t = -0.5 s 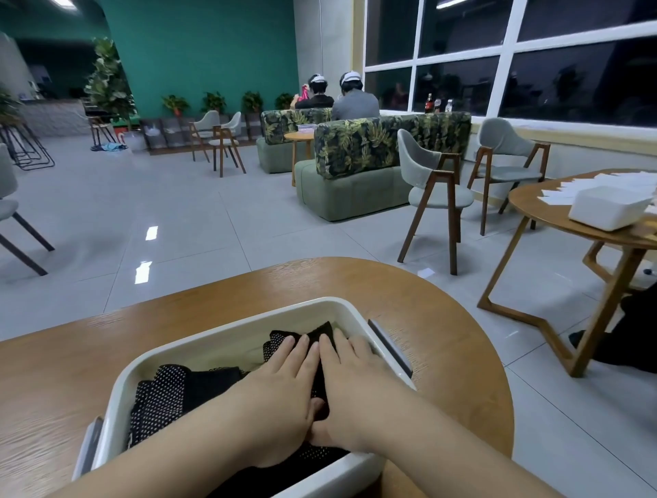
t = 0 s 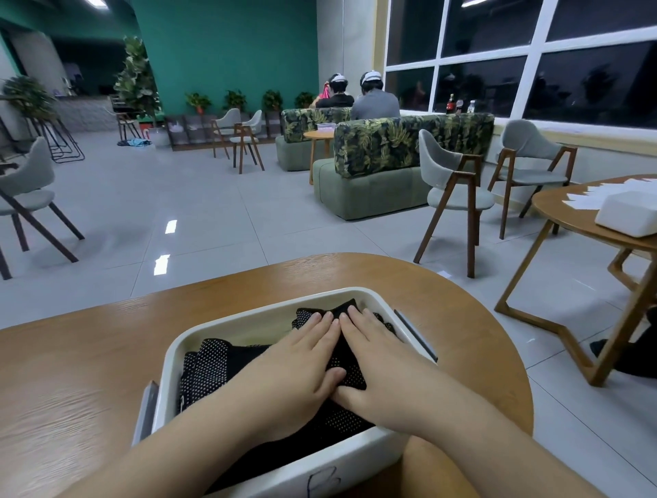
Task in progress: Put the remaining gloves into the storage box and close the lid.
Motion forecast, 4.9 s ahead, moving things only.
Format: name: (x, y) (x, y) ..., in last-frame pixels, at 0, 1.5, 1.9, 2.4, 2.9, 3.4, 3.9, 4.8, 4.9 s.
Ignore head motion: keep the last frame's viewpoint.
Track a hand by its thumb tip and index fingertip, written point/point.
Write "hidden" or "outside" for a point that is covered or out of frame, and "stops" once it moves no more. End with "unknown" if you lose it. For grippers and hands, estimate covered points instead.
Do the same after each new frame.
white plastic box lid with gray handle: hidden outside outside outside outside outside (49, 303) (117, 338) (122, 356)
left hand: (358, 362)/(346, 306) outside/(7, 364) outside outside outside outside outside (10, 362)/(17, 347) (11, 390)/(28, 367)
right hand: (326, 377)/(337, 303) (127, 416)/(110, 357) (125, 428)/(106, 367) (130, 428)/(111, 369) (68, 384)/(29, 320) (96, 282)/(87, 205) (224, 265)/(208, 240) (245, 296)/(252, 258) (247, 310)/(256, 275)

